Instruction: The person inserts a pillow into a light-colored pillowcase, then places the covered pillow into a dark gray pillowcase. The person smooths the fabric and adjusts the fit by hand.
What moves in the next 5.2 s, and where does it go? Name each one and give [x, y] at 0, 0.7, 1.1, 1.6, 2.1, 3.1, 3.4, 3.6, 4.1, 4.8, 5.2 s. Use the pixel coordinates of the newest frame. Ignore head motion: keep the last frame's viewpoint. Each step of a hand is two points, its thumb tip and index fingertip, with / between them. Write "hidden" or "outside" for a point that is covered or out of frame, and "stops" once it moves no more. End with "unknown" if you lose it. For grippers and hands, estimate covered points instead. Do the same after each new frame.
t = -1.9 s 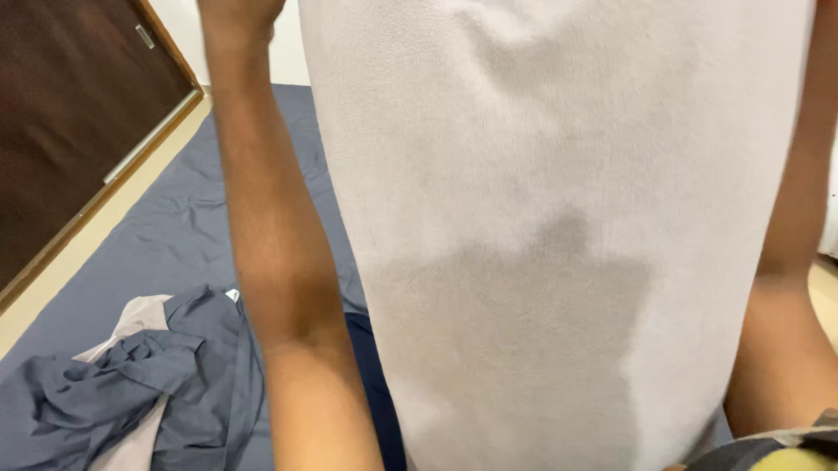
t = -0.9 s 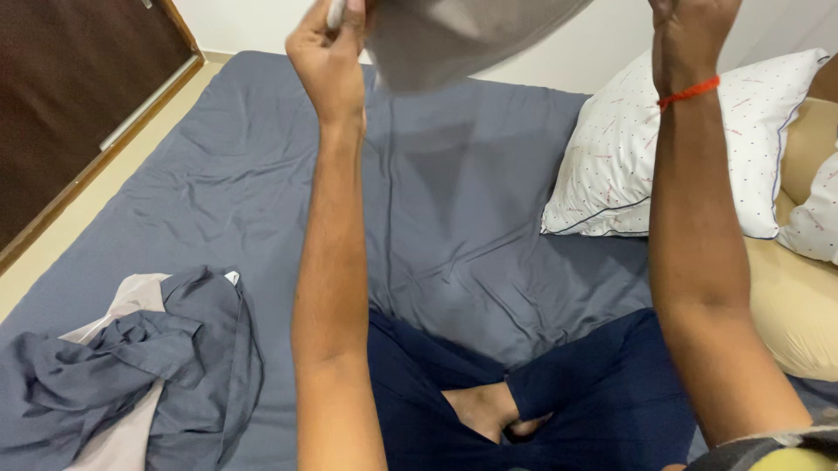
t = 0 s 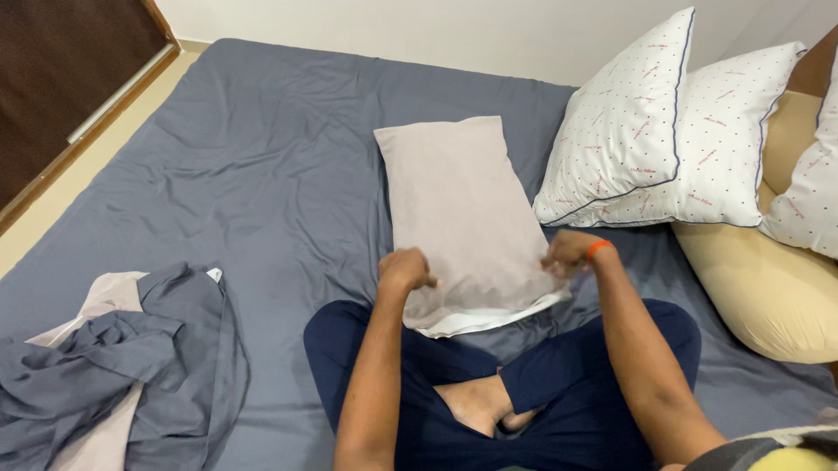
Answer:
left hand: [436, 283]/[424, 272] [457, 185]/[443, 163] [455, 165]/[440, 145] [440, 143]/[434, 128] [444, 134]/[436, 117] [451, 149]/[438, 129] [452, 169]/[425, 147] [465, 188]/[429, 167] [481, 256]/[433, 220] [483, 306]/[436, 252] [478, 276]/[448, 240]
right hand: [542, 262]/[549, 264] [462, 187]/[468, 158] [456, 169]/[462, 142] [452, 150]/[452, 125] [450, 139]/[449, 121] [464, 149]/[466, 132] [474, 165]/[486, 145] [466, 190]/[481, 159] [476, 268]/[489, 210] [486, 308]/[520, 240] [487, 275]/[504, 233]

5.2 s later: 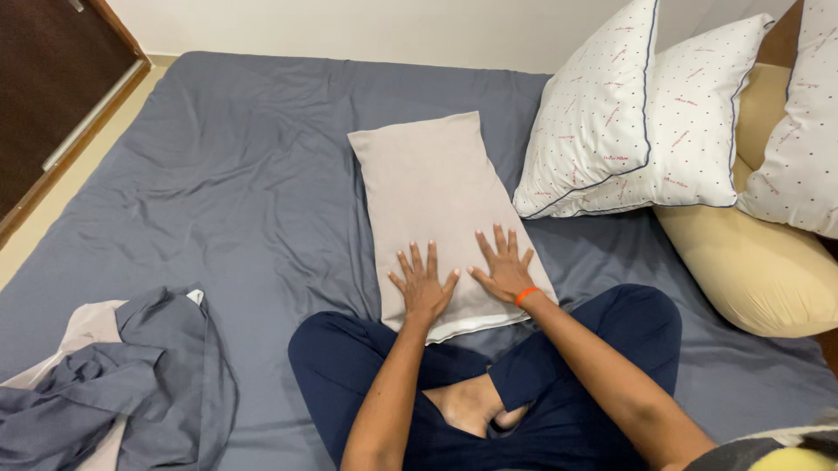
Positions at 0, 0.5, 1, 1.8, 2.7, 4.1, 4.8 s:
pillow in light beige pillowcase: [445, 220] [445, 220] [444, 183] [453, 207] [446, 207] stops
left hand: [460, 274]/[427, 240] [454, 275]/[423, 245] [437, 252]/[419, 230] [405, 258]/[393, 268] [459, 210]/[419, 184] stops
right hand: [469, 272]/[482, 228] [509, 219]/[535, 217] [468, 160]/[471, 153] [408, 248]/[390, 228] [460, 164]/[465, 134] [359, 163]/[351, 131] [403, 124]/[412, 91]

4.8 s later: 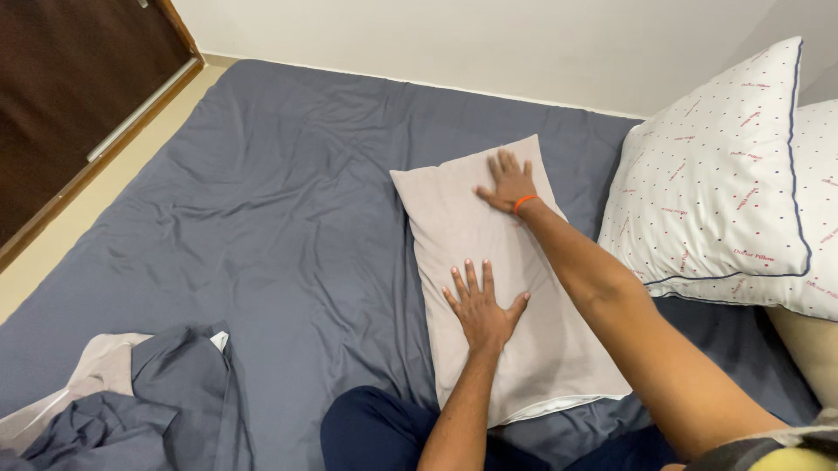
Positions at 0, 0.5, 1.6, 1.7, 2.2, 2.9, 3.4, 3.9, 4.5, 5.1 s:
dark gray pillowcase with logo: [94, 434] [94, 434] [94, 434] [94, 434] [94, 434] [94, 434] [64, 433] [420, 298] [508, 270] [508, 276]
left hand: [530, 297]/[484, 262] [530, 296]/[484, 261] [511, 275]/[471, 241] [518, 300]/[479, 261] [520, 401]/[467, 340] [189, 454]/[168, 452] [173, 351]/[141, 354] [551, 396]/[605, 375] [591, 452]/[591, 443] [683, 377]/[662, 360]
right hand: [474, 187]/[487, 150] [519, 211]/[538, 181] [539, 314]/[561, 274] [533, 327]/[561, 281] [527, 402]/[562, 317] [527, 392]/[561, 317] [528, 390]/[560, 316] [545, 395]/[574, 327] [597, 328]/[594, 312] [655, 308]/[642, 311]

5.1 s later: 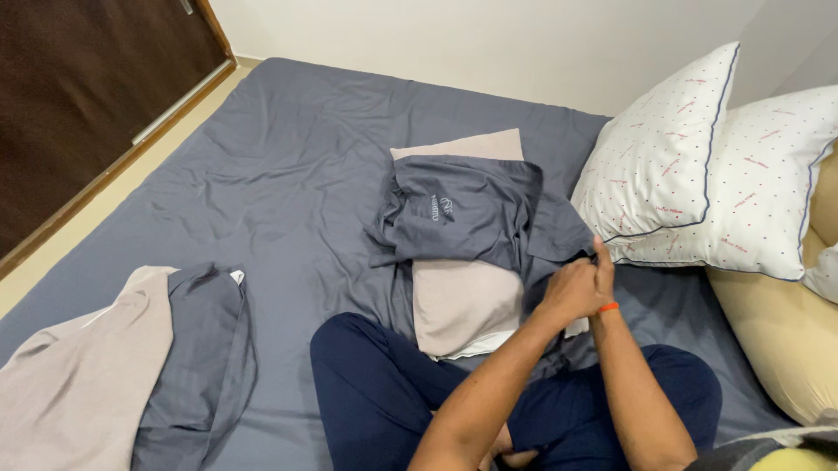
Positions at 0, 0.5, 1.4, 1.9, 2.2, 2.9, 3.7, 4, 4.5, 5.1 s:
dark gray pillowcase with logo: [478, 220] [477, 231] [460, 337] [427, 105] [416, 181] [434, 189] [451, 203] [465, 201] [466, 226] [461, 220]
left hand: [599, 283]/[588, 276] [465, 252]/[464, 242] [434, 271]/[425, 271] [435, 251]/[409, 225] [414, 238]/[400, 229] [404, 239]/[398, 230] [437, 277]/[420, 278] [396, 267]/[388, 277] [425, 293]/[403, 271] [408, 265]/[407, 264]
right hand: [589, 241]/[581, 245] [532, 275]/[524, 262] [567, 423]/[556, 431] [516, 77]/[551, 13] [460, 248]/[463, 222] [530, 215]/[527, 201] [559, 246]/[556, 251] [609, 226]/[601, 230] [572, 277]/[585, 257] [573, 246]/[560, 232]

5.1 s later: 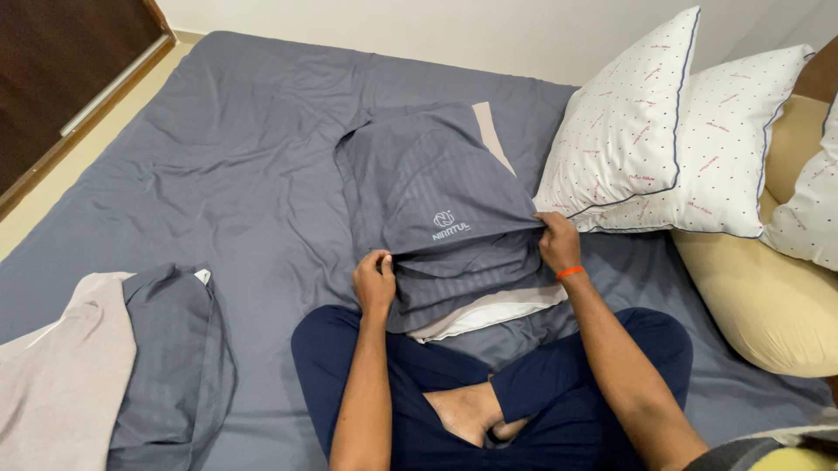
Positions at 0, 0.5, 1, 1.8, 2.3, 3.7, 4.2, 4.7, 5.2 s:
pillow in light beige pillowcase: [469, 228] [469, 228] [469, 228] [469, 228] [469, 228] [501, 406] [480, 309] stops
dark gray pillowcase with logo: [439, 209] [442, 208] [448, 216] outside [413, 76] [457, 206] [448, 198] [455, 189] [453, 162]
left hand: [387, 258]/[385, 257] [390, 271]/[379, 264] [378, 278]/[383, 260] outside [368, 158]/[352, 169] [440, 395]/[411, 400] [437, 263]/[428, 245] [448, 239]/[444, 227] [376, 166]/[375, 166]
right hand: [549, 226]/[536, 213] [547, 220]/[551, 217] [555, 250]/[532, 240] outside [498, 138]/[511, 149] [564, 372]/[584, 382] [501, 268]/[504, 246] [490, 227]/[501, 221] [514, 161]/[521, 176]

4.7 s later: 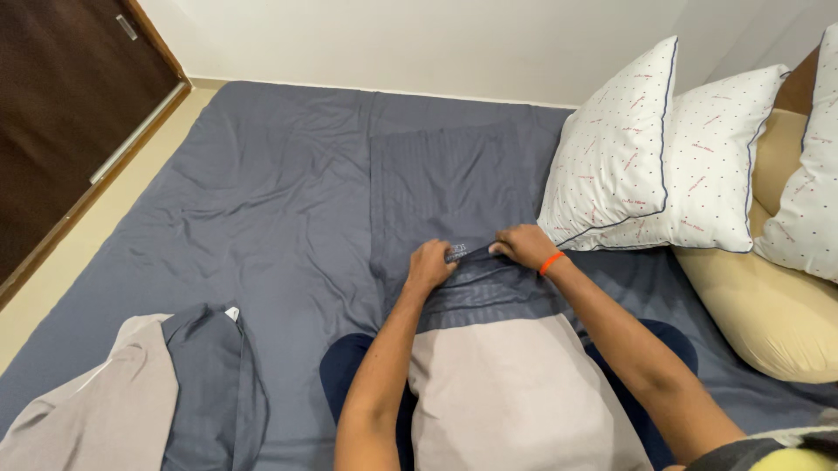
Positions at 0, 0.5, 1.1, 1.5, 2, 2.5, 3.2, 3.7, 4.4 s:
pillow in light beige pillowcase: [513, 399] [513, 399] [513, 399] [513, 399] [485, 333] [483, 332] [487, 344] stops
dark gray pillowcase with logo: [456, 216] [451, 187] [425, 90] [422, 154] [422, 166] [425, 168] [420, 172] [424, 188] [416, 183]
left hand: [451, 264]/[447, 251] [377, 194]/[376, 194] [373, 153]/[374, 157] [391, 243]/[387, 245] [398, 249]/[406, 252] [398, 247]/[403, 251] [395, 243]/[398, 253] [393, 268]/[389, 267] [375, 258]/[376, 253]
right hand: [492, 251]/[502, 244] [510, 182]/[519, 195] [512, 134]/[500, 117] [500, 213]/[491, 213] [506, 236]/[497, 229] [517, 223]/[510, 214] [493, 244]/[482, 246] [519, 238]/[520, 244] [504, 211]/[508, 200]

